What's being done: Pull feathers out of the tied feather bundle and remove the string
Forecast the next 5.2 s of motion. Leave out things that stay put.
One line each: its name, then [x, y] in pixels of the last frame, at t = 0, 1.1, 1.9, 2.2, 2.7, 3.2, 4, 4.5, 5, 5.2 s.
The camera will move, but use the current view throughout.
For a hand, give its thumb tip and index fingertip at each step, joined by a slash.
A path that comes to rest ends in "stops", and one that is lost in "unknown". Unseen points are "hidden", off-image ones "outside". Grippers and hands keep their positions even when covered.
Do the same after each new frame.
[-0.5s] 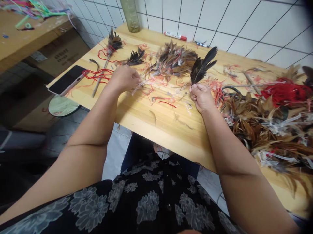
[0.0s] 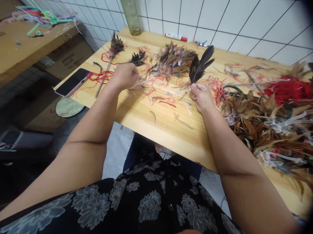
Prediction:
black feather bundle: [199, 68] [193, 70] [176, 74] [197, 68] [182, 76] [201, 68] [192, 71] [184, 73] [184, 73] [180, 74]
left hand: [138, 78]/[137, 79] [177, 88]/[177, 90] [181, 86]/[176, 84] [185, 90]/[181, 92] [181, 91]/[182, 94] [184, 78]/[180, 76] [177, 75]/[171, 76] [180, 90]/[181, 88] [182, 90]/[179, 88] [182, 91]/[185, 82]
right hand: [185, 78]/[191, 91] [188, 84]/[191, 92] [177, 87]/[182, 95] [187, 79]/[189, 90] [193, 87]/[189, 91] [191, 84]/[193, 88] [181, 91]/[190, 92] [175, 94]/[185, 96] [173, 91]/[185, 97] [172, 90]/[183, 99]

